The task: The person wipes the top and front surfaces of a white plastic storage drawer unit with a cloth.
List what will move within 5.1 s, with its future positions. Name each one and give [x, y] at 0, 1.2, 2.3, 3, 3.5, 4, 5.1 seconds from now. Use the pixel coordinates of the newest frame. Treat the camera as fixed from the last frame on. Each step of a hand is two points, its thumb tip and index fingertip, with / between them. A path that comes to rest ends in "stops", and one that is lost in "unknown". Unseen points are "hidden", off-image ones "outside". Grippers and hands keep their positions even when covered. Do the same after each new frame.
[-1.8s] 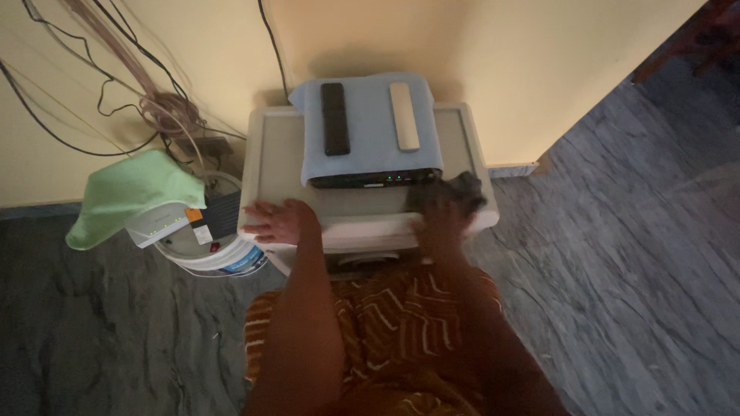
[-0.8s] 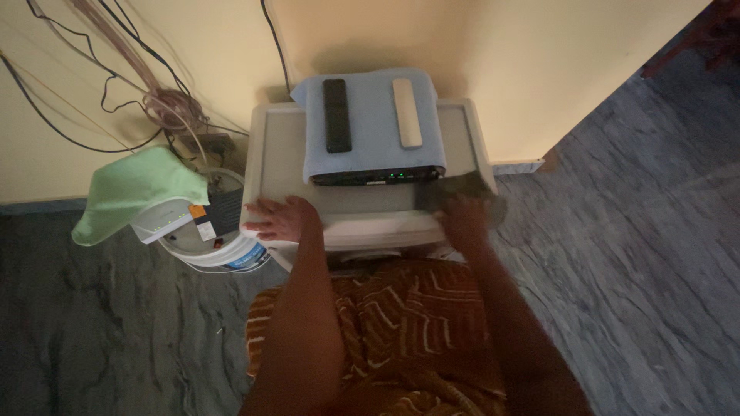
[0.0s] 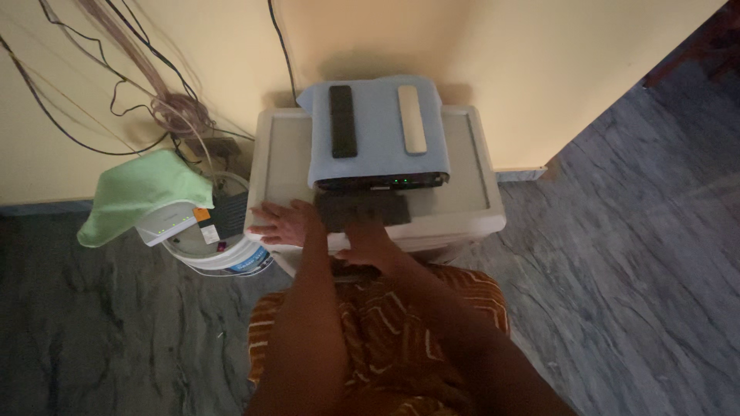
dark grey cleaning cloth: [363, 209] [469, 202] [429, 210] [438, 210] [378, 217] [383, 221] [323, 212]
left hand: [291, 203]/[260, 204] [292, 205]/[264, 206] [292, 203]/[262, 204] [291, 201]/[262, 205] [291, 201]/[265, 205] [286, 202]/[255, 204] [339, 208]/[332, 199]
right hand: [338, 255]/[343, 227] [435, 236]/[460, 205] [417, 235]/[421, 216] [408, 237]/[426, 212] [406, 224]/[412, 210] [440, 195]/[465, 175] [441, 195]/[466, 174]

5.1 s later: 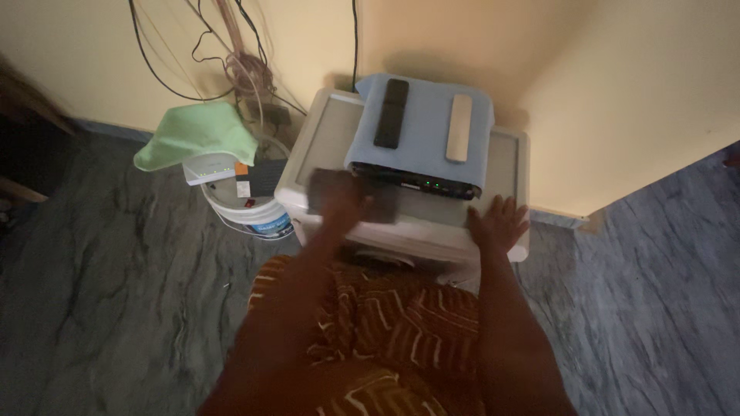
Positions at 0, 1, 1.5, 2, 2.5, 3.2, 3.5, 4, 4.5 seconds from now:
dark grey cleaning cloth: [353, 195] [383, 215] [321, 177] [325, 154] [328, 126] [333, 103] [323, 117] [313, 145] [313, 170]
left hand: [368, 196]/[364, 186] [394, 235]/[398, 209] [340, 186]/[335, 168] [344, 166]/[347, 141] [347, 133]/[352, 114] [340, 112]/[330, 90] [322, 129]/[310, 112] [310, 156]/[293, 137] [316, 183]/[298, 165]

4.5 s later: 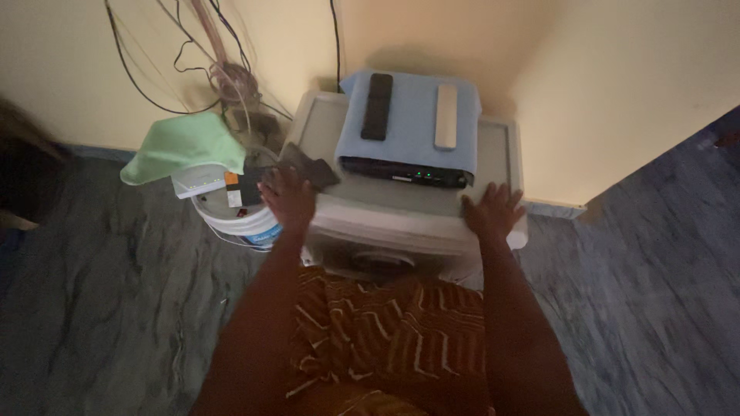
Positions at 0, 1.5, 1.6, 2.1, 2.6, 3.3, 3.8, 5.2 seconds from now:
dark grey cleaning cloth: [305, 171] [407, 219] [407, 219] [406, 215] [441, 216] [483, 212] [386, 205] [502, 202]
right hand: [463, 198]/[494, 182] [465, 203]/[494, 188] [466, 201]/[494, 186] [404, 232]/[422, 212] [405, 224]/[413, 218] [440, 223]/[448, 222] [350, 219]/[359, 211] [473, 218]/[483, 204]

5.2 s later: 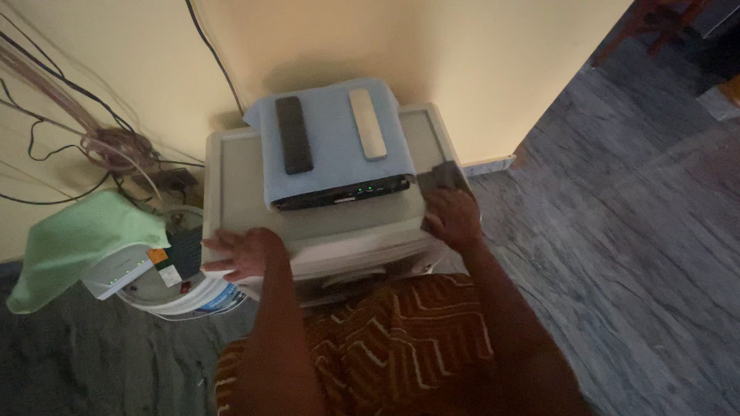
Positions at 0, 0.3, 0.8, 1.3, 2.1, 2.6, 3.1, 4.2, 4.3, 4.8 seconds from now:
dark grey cleaning cloth: [446, 187] [441, 169] [428, 142] [423, 115] [427, 113] [433, 120] [442, 150] [421, 205] [413, 208] [364, 231]
left hand: [246, 236]/[214, 231] [249, 233]/[214, 231] [250, 237]/[218, 233] [246, 235]/[211, 231] [250, 230]/[214, 227] [244, 231]/[208, 230] [245, 236]/[211, 232] [263, 235]/[230, 227] [263, 236]/[235, 229] [360, 244]/[354, 221]
right hand: [425, 215]/[430, 197] [424, 205]/[425, 176] [405, 175]/[402, 148] [397, 136]/[397, 116] [410, 114]/[419, 95] [417, 134]/[429, 110] [429, 164]/[449, 138] [389, 228]/[403, 212] [379, 234]/[394, 217] [375, 218]/[372, 208]

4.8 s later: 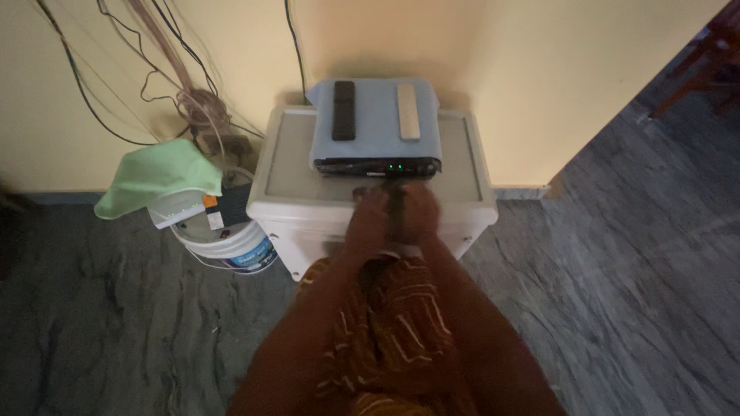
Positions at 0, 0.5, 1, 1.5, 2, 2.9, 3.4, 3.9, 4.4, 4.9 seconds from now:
dark grey cleaning cloth: [392, 209] [384, 206] [345, 208] [282, 203] [288, 203] [374, 208] [305, 204] [297, 182] [291, 148] [291, 128]
left hand: [387, 215]/[385, 194] [407, 220]/[402, 193] [367, 223]/[363, 200] [300, 216]/[293, 203] [313, 206]/[299, 190] [398, 221]/[393, 197] [324, 206]/[312, 192] [312, 186]/[309, 172] [317, 173]/[307, 138] [312, 135]/[311, 118]
right hand: [405, 194]/[403, 187] [425, 194]/[436, 180] [425, 198]/[435, 179] [426, 198]/[435, 180] [427, 196]/[437, 183] [423, 196]/[437, 170] stops

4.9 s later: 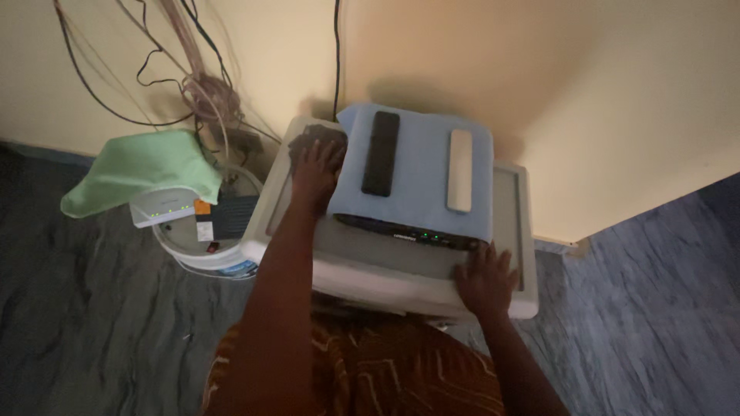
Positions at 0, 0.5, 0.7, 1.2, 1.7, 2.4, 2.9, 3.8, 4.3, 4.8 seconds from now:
dark grey cleaning cloth: [318, 153] [308, 151] [305, 167] [297, 202] [289, 219] [325, 247] [390, 267] [405, 282] [405, 282] [417, 279]
left hand: [343, 167]/[344, 147] [325, 150]/[303, 127] [312, 156]/[282, 139] [299, 189]/[271, 172] [290, 220]/[263, 200] [352, 249]/[318, 232] [420, 276]/[387, 260] [291, 224]/[257, 225] [296, 230]/[261, 221] [289, 229]/[258, 220]
right hand: [456, 266]/[480, 242] [456, 266]/[480, 241] [458, 267]/[483, 241] [457, 269]/[480, 242] [463, 275]/[486, 244] [463, 272]/[486, 243] [464, 274]/[487, 244] [462, 276]/[487, 246] [468, 276]/[484, 260] [379, 281]/[394, 262]

